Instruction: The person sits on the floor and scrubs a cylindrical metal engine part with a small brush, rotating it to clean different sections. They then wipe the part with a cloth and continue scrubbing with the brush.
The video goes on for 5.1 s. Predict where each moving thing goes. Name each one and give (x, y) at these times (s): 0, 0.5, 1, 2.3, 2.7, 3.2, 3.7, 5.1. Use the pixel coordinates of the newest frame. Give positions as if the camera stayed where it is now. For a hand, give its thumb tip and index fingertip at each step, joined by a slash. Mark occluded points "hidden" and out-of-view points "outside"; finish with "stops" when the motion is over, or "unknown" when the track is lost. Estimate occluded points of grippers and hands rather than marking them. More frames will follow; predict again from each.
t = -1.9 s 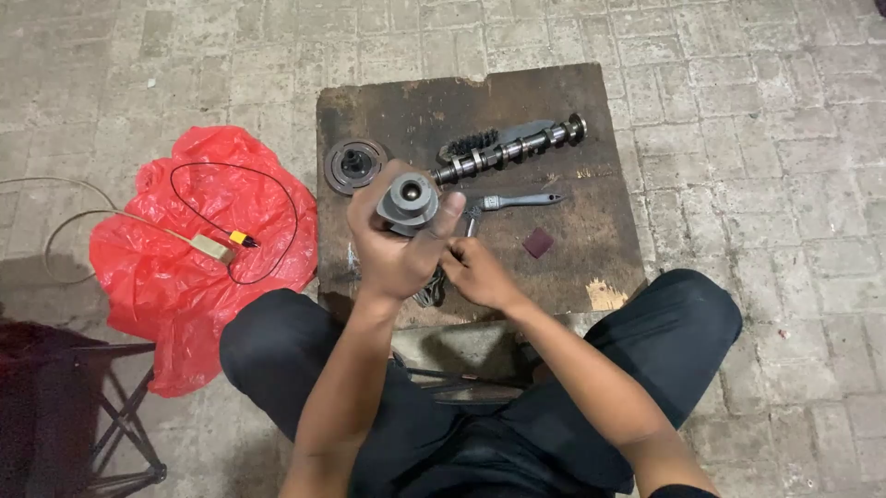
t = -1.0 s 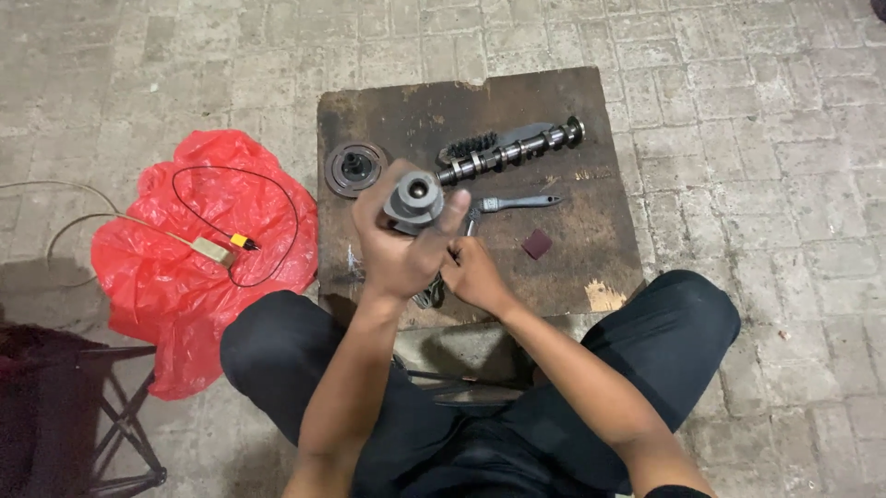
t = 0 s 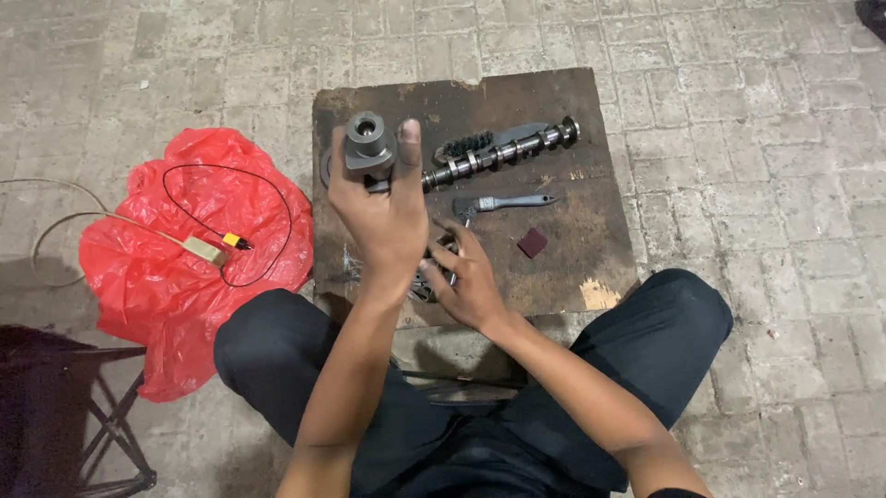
grey steel camshaft with hollow end: (379, 173) (417, 198) (388, 171) (414, 190) (409, 187) (409, 187) (415, 177) (428, 177)
dark piece of sandpaper: (440, 249) (438, 256) (461, 248) (460, 253) (469, 248) stops
left hand: (409, 125)/(399, 155) (449, 183)/(442, 167) (407, 143)/(404, 146) (455, 156)/(411, 155) (442, 154)/(411, 155) (444, 157)/(412, 152) (446, 148)/(416, 142) (466, 147)/(429, 132)
right hand: (420, 260)/(418, 236) (417, 263)/(421, 233) (447, 247)/(449, 243) (435, 264)/(446, 258) (458, 251)/(459, 248) (459, 262)/(459, 233) (453, 269)/(453, 254) (447, 261)/(455, 238)

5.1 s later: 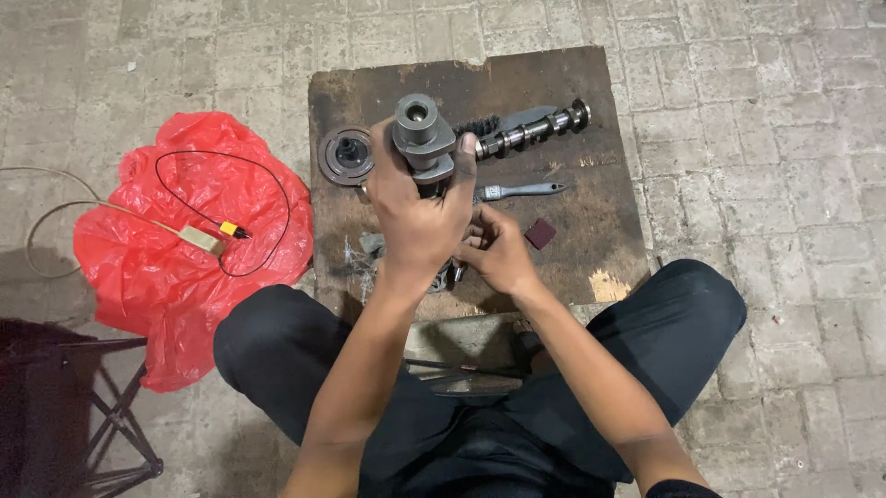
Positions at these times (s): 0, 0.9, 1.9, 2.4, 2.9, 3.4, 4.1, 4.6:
grey steel camshaft with hollow end: (429, 166) (425, 167) (417, 173) (405, 170) (395, 167) (374, 162) (363, 159) (375, 160)
dark piece of sandpaper: (475, 237) (475, 245) (469, 236) (467, 251) (467, 242) (460, 236) (451, 247) (457, 242)
left hand: (470, 134)/(430, 118) (466, 137)/(428, 124) (452, 136)/(413, 125) (439, 135)/(406, 130) (429, 132)/(397, 113) (409, 122)/(383, 111) (386, 118)/(370, 107) (397, 121)/(372, 109)
right hand: (447, 251)/(455, 228) (456, 253)/(453, 242) (446, 237)/(446, 230) (448, 257)/(446, 249) (448, 242)/(448, 237) (448, 238)/(447, 230) (445, 254)/(446, 242) (442, 247)/(444, 239)

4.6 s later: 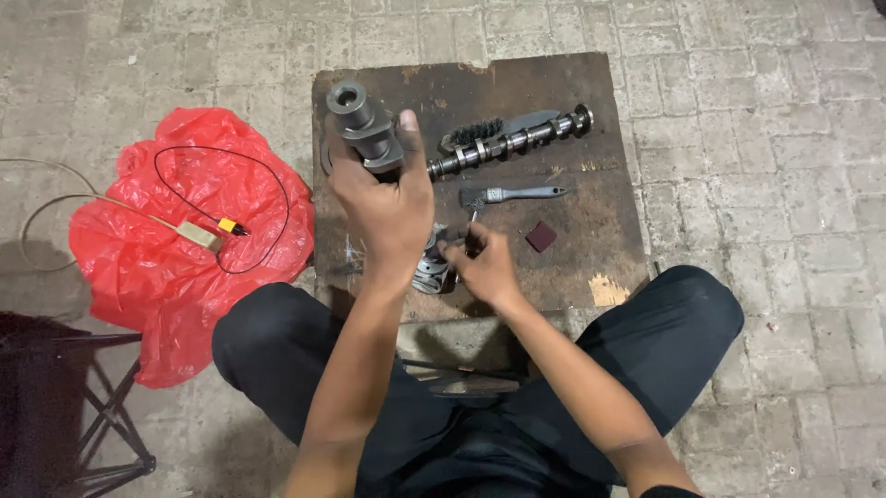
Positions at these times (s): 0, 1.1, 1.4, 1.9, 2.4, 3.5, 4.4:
grey steel camshaft with hollow end: (382, 159) (335, 159) (320, 155) (347, 149) stops
dark piece of sandpaper: (458, 243) (461, 235) (444, 247) (441, 242) (437, 244) (438, 237) (444, 247)
left hand: (406, 121)/(381, 108) (348, 94)/(308, 78) (309, 95)/(290, 98) (363, 104)/(336, 91) (365, 103)/(339, 91) (356, 106)/(327, 95) (344, 108)/(298, 82)
right hand: (443, 248)/(445, 240) (454, 241)/(452, 234) (424, 246)/(428, 243) (419, 247)/(421, 231) (415, 249)/(415, 235) (423, 238)/(421, 229) (425, 233)/(424, 228)

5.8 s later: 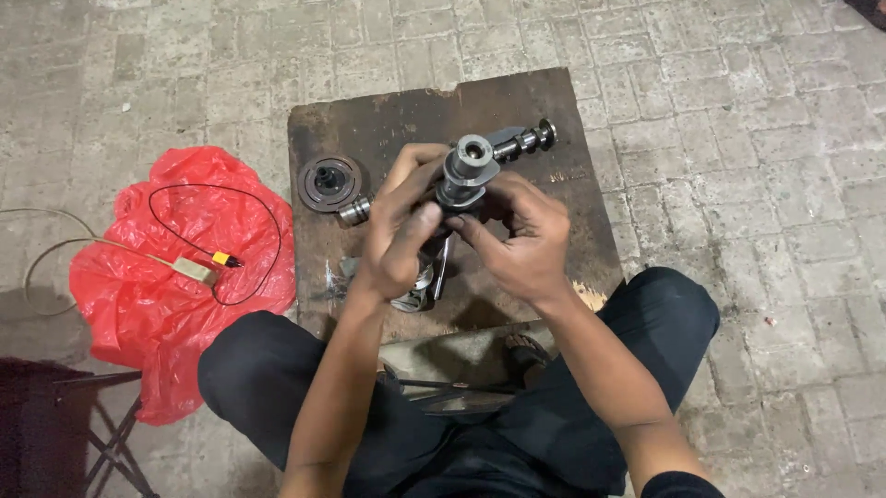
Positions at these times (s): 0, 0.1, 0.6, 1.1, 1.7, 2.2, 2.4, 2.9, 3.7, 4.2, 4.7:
grey steel camshaft with hollow end: (454, 196) (457, 197) (468, 214) (474, 217) (476, 230) (438, 263) (450, 281) (459, 303) (464, 303) (469, 306) (474, 310)
dark piece of sandpaper: (485, 210) (486, 211) (497, 229) (502, 231) (507, 247) (490, 266) (508, 226) (459, 321) (463, 297) (449, 298) (477, 303)
left hand: (437, 206)/(471, 159) (454, 222)/(469, 162) (448, 209)/(468, 195) (459, 215)/(476, 202) (458, 233)/(474, 217) (473, 276)/(468, 240) (484, 287)/(482, 256) (506, 327)/(500, 284) (508, 311)/(499, 283) (491, 296)/(493, 279) (517, 321)/(510, 291)
right hand: (446, 209)/(466, 190) (453, 215)/(473, 190) (437, 227)/(468, 202) (448, 239)/(469, 202) (460, 251)/(479, 240) (470, 258)/(457, 258) (508, 218)/(497, 221) (484, 343)/(451, 301) (477, 364)/(467, 279) (468, 378)/(459, 289) (480, 366)/(487, 296)

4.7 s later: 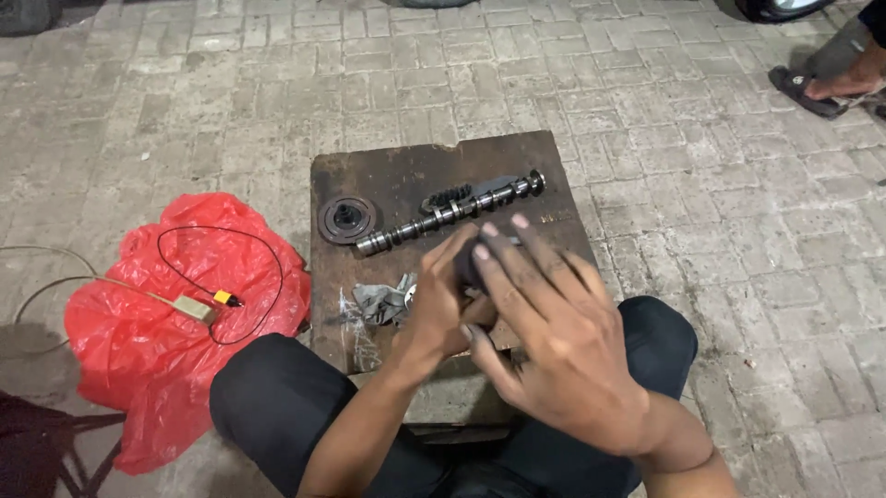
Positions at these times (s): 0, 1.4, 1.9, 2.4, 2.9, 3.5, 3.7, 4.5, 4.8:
grey steel camshaft with hollow end: (468, 284) (473, 289) (461, 278) (451, 264) (479, 278) (466, 267) (460, 246) (455, 232) (455, 260)
dark piece of sandpaper: (473, 261) (470, 264) (465, 252) (473, 250) (472, 253) (468, 238) (484, 243) (477, 236) (475, 240)
left hand: (510, 286)/(502, 270) (493, 294)/(487, 261) (482, 298)/(483, 274) (487, 278)/(474, 272) (508, 311)/(505, 267) (490, 295)/(490, 270) (490, 245)/(478, 236) (502, 282)/(441, 228) (472, 280)/(479, 252)
right hand: (476, 328)/(483, 251) (457, 298)/(457, 250) (459, 295)/(465, 240) (456, 339)/(464, 231) (461, 321)/(455, 283) (464, 319)/(450, 232) (428, 338)/(479, 223) (409, 323)/(462, 214) (424, 312)/(447, 221)

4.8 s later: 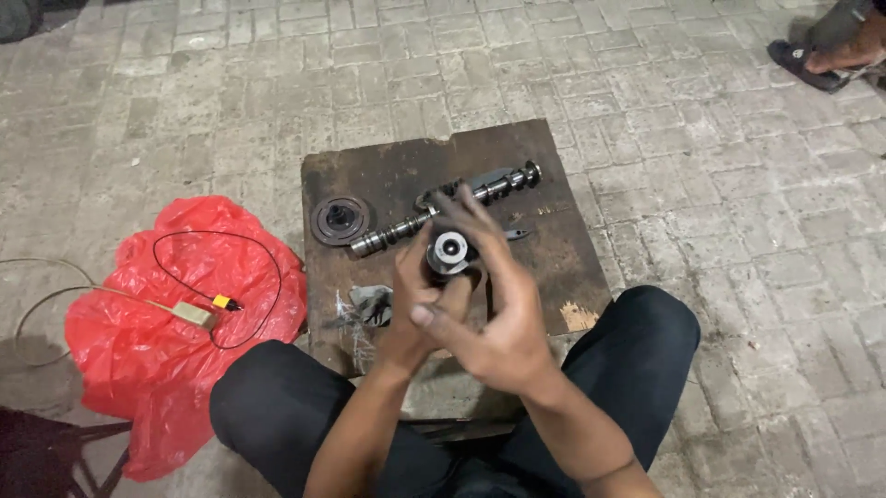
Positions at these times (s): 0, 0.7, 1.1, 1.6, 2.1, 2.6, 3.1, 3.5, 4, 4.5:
grey steel camshaft with hollow end: (447, 256) (459, 264) (441, 257) (478, 274) (450, 262) (471, 276) (459, 263) (464, 264) (459, 258) (444, 274)
dark piece of sandpaper: (462, 235) (456, 241) (468, 250) (458, 257) (461, 239) (457, 258) (464, 240) (462, 245) (509, 243) (451, 250)
left hand: (465, 275)/(470, 246) (463, 295)/(461, 247) (462, 284)/(471, 257) (467, 293)/(470, 261) (473, 285)/(450, 239) (489, 307)/(505, 269) (479, 290)/(455, 231) (476, 265)/(479, 272) (483, 278)/(483, 260) (488, 274)/(476, 268)
right hand: (413, 311)/(432, 217) (434, 312)/(430, 243) (455, 300)/(466, 215) (441, 287)/(452, 192) (443, 304)/(498, 191) (442, 313)/(498, 177) (436, 332)/(457, 233) (450, 278)/(472, 213) (500, 259)/(519, 250) (464, 287)/(459, 263)

